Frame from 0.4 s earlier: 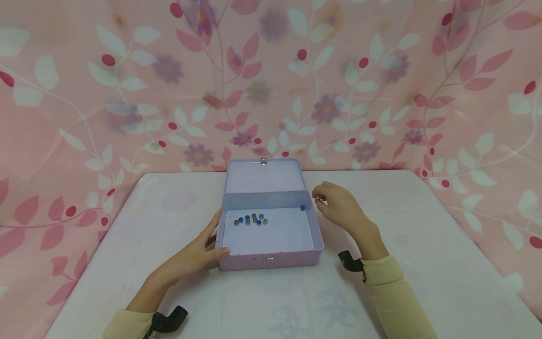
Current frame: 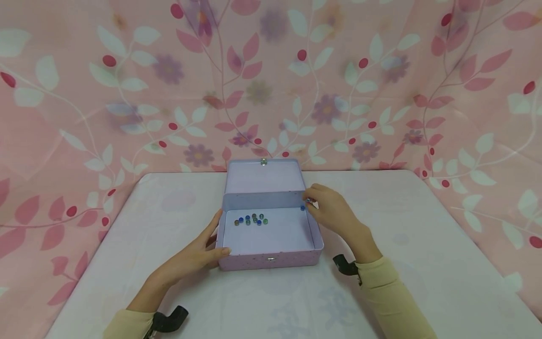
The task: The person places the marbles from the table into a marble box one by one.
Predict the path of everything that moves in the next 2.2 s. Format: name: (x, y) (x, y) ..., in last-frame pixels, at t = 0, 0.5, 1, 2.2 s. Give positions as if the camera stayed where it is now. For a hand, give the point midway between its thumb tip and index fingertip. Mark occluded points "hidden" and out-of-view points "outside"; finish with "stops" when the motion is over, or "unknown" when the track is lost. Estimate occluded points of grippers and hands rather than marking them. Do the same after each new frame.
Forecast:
small glass marble: (307, 202) (294, 209) (288, 224) (282, 225)
right hand: (305, 204) (291, 214) (285, 228) (279, 229)

